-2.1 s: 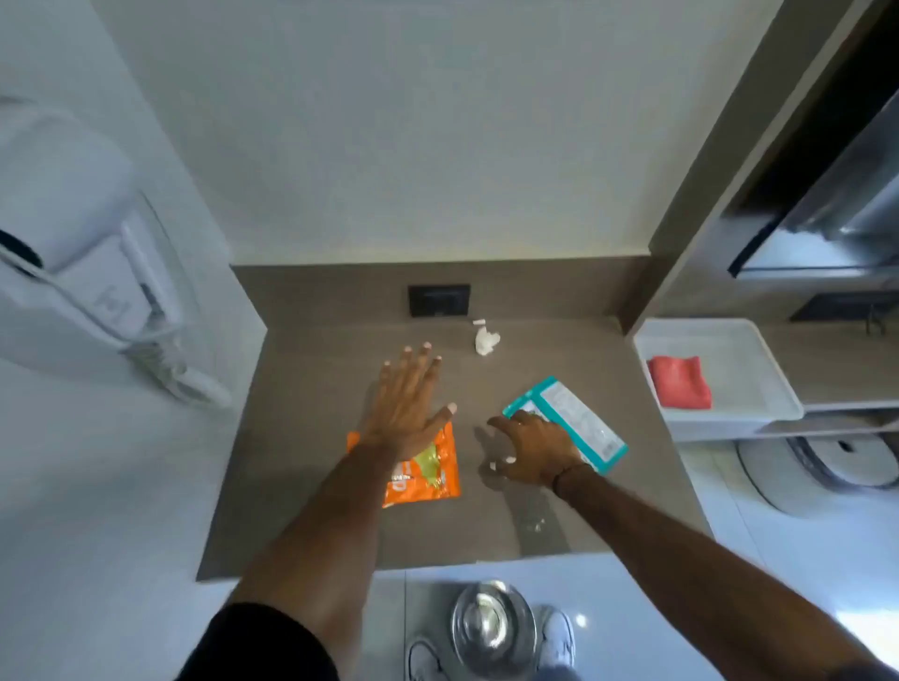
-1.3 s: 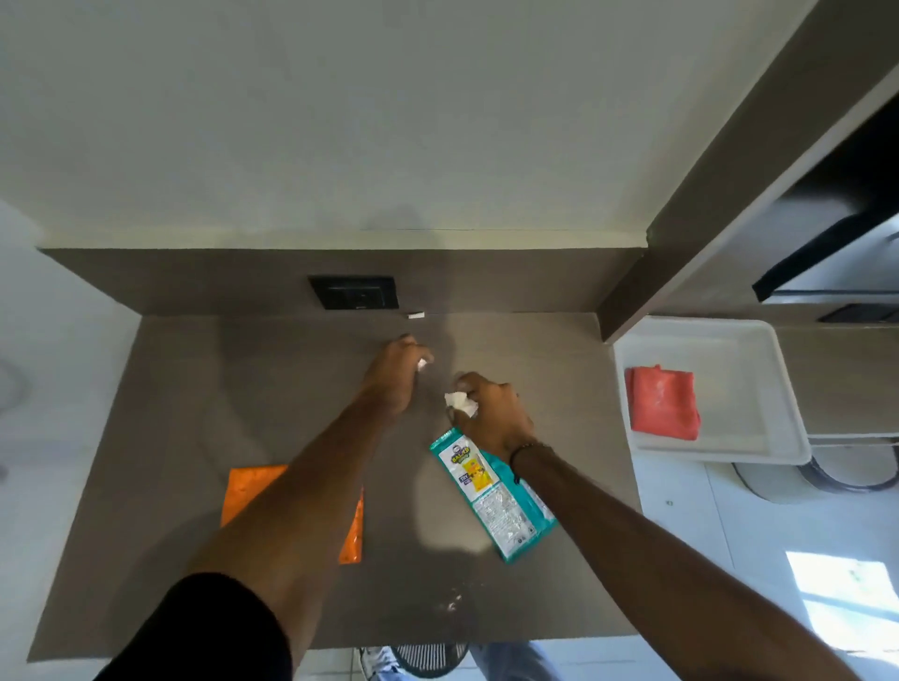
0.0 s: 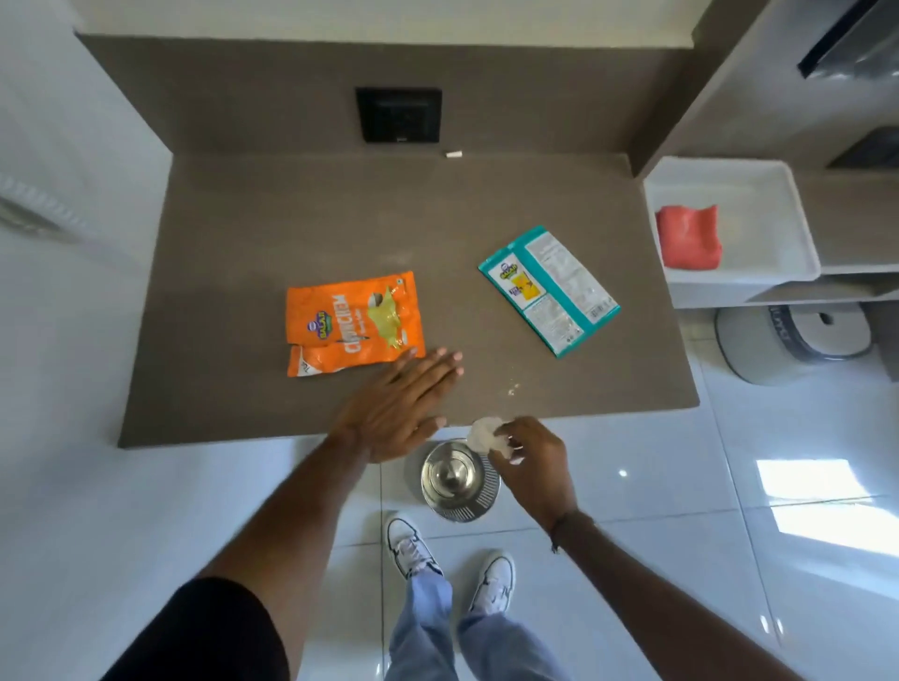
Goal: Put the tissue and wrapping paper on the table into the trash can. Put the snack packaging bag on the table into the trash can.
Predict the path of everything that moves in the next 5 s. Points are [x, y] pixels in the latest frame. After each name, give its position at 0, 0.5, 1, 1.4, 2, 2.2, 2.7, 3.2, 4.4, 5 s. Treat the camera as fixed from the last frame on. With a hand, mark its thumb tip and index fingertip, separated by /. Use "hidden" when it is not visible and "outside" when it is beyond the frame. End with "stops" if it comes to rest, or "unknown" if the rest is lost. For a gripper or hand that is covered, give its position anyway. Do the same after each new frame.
crumpled white tissue: [487, 437] [469, 475] [442, 476] [442, 476] [442, 476] [442, 476] [442, 476] [442, 476] hidden hidden
orange snack bag: [354, 324] [354, 324] [354, 324] [353, 323] [369, 281] [441, 249] [538, 295] [572, 276] [512, 459] [468, 485]
teal snack bag: [549, 291] [549, 291] [549, 291] [549, 291] [549, 291] [549, 291] [549, 291] [569, 319] [491, 414] [455, 472]
left hand: [442, 414]/[451, 365] [441, 410]/[451, 361] [442, 408]/[452, 361] [444, 414]/[450, 367] [382, 322]/[357, 314] [431, 275]/[404, 265] [522, 280]/[488, 271] [543, 264]/[536, 273] [441, 337]/[438, 342] [424, 341]/[419, 303]
right hand: [494, 458]/[492, 439] [475, 487]/[476, 471] [482, 459]/[476, 456] [399, 312]/[399, 273] [442, 286]/[435, 273] [514, 265]/[509, 254] [594, 277]/[600, 274] [610, 255]/[593, 256] [588, 450]/[591, 441] [496, 478]/[487, 475]

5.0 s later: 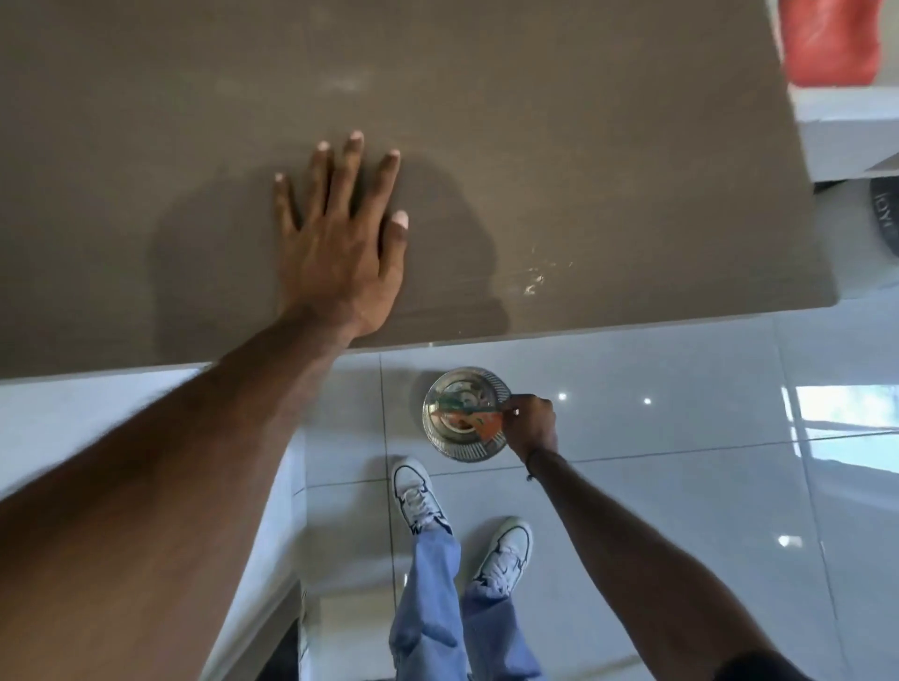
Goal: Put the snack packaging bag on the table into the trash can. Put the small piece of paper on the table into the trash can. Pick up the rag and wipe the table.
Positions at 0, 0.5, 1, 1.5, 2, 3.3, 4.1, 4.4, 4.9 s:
orange snack bag: [478, 421] [459, 406] [443, 424] stops
folded red rag: [830, 38] [830, 38] [830, 38] [830, 38] [830, 38] [830, 38] [830, 38] [827, 27] outside
left hand: [390, 214]/[381, 152] [391, 213]/[380, 149] [392, 209]/[377, 143] [394, 212]/[373, 144] [391, 211]/[373, 144] [394, 218]/[374, 157] [841, 1]/[815, 7] [814, 58]/[816, 1] outside
right hand: [510, 415]/[498, 411] [500, 406]/[493, 402] [459, 160]/[452, 159] outside outside [554, 405]/[561, 408] outside [882, 12]/[869, 36] [888, 5]/outside

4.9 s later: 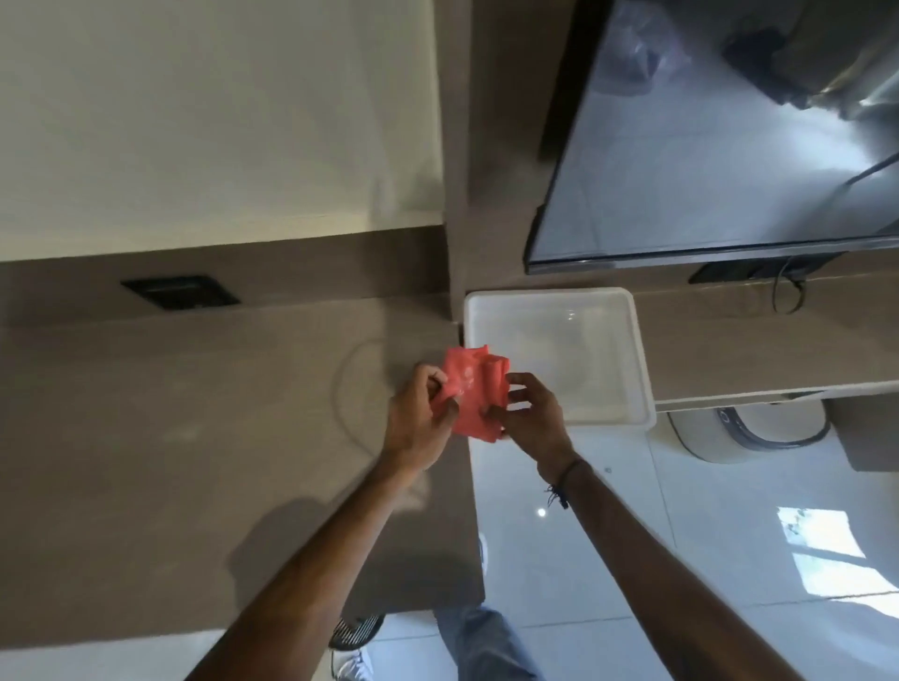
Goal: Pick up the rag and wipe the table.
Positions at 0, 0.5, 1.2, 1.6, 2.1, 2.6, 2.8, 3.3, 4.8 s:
folded red rag: [475, 392] [400, 442] [412, 429] [412, 429] [412, 429] [412, 429] [412, 429] [399, 430] [306, 539]
round steel trash can: [355, 629] [355, 629] [355, 629] [349, 600] outside outside [273, 679] [292, 654] outside
left hand: [457, 399]/[446, 388] [351, 498]/[352, 481] [287, 664]/[292, 652] [329, 634]/[316, 627] outside outside outside [243, 667]/[241, 659] outside
right hand: [488, 416]/[498, 387] [407, 492]/[435, 469] [357, 640]/[368, 632] [376, 621]/[385, 610] outside [339, 642]/[352, 600] [355, 548]/[369, 481] [386, 487]/[388, 449] [286, 582]/[305, 565]

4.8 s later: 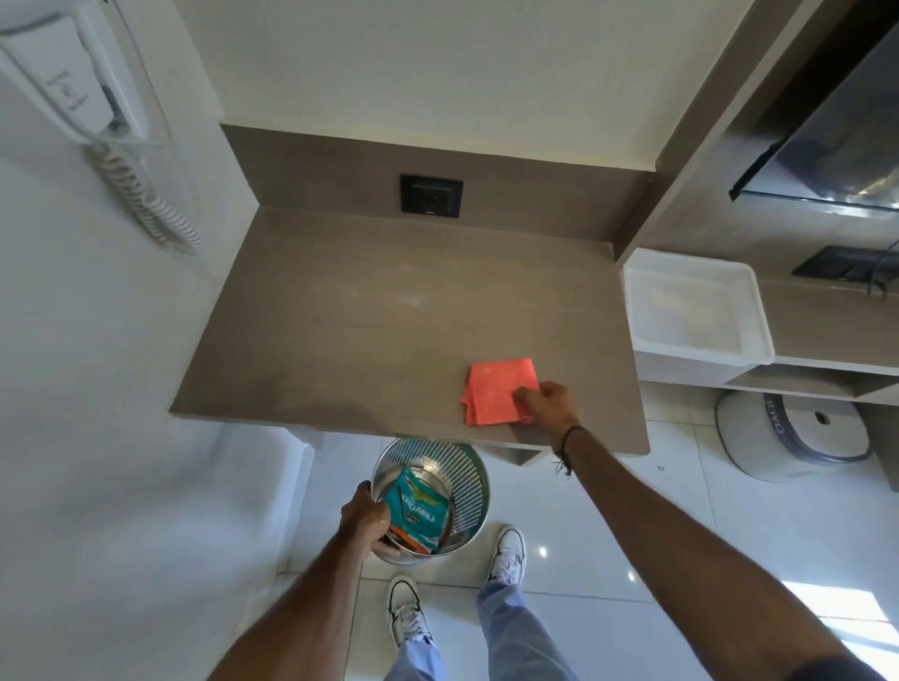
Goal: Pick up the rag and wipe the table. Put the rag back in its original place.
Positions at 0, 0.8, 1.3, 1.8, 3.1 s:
folded red rag: [500, 392] [515, 390] [515, 390] [515, 390] [641, 309]
round steel trash can: [430, 497] [455, 499] [446, 507] [445, 491] hidden
left hand: [393, 501]/[384, 499] [434, 506]/[426, 495] [435, 529]/[430, 522] [432, 504]/[432, 507] [641, 297]/[630, 287]
right hand: [519, 394]/[522, 393] [492, 519]/[486, 518] [472, 526]/[475, 524] [422, 496]/[423, 492] [674, 298]/[682, 291]

